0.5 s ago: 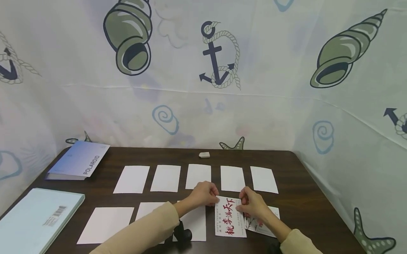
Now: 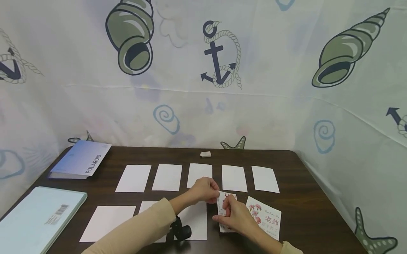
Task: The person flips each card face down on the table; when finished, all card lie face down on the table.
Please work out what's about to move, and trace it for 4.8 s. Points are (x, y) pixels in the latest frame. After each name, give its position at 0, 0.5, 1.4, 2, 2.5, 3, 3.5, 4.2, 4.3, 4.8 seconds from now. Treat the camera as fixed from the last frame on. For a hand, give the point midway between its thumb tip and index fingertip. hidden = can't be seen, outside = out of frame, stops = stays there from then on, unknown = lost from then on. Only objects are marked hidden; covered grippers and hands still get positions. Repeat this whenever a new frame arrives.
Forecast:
white card with red calligraphy: (227, 212) (229, 199) (229, 219) (231, 222) stops
white card with pink carnation print: (263, 219) (263, 219) (263, 219) (264, 219) (265, 216) (267, 216) (268, 217) (268, 215) (266, 214) (269, 201)
left hand: (213, 194) (215, 189) (211, 204) (212, 204) (214, 204) (241, 196) (247, 199) (247, 200) (248, 199) (253, 191)
right hand: (215, 211) (231, 200) (236, 219) (274, 213) (276, 210) (276, 209) (275, 209) (261, 209) (253, 211) (263, 200)

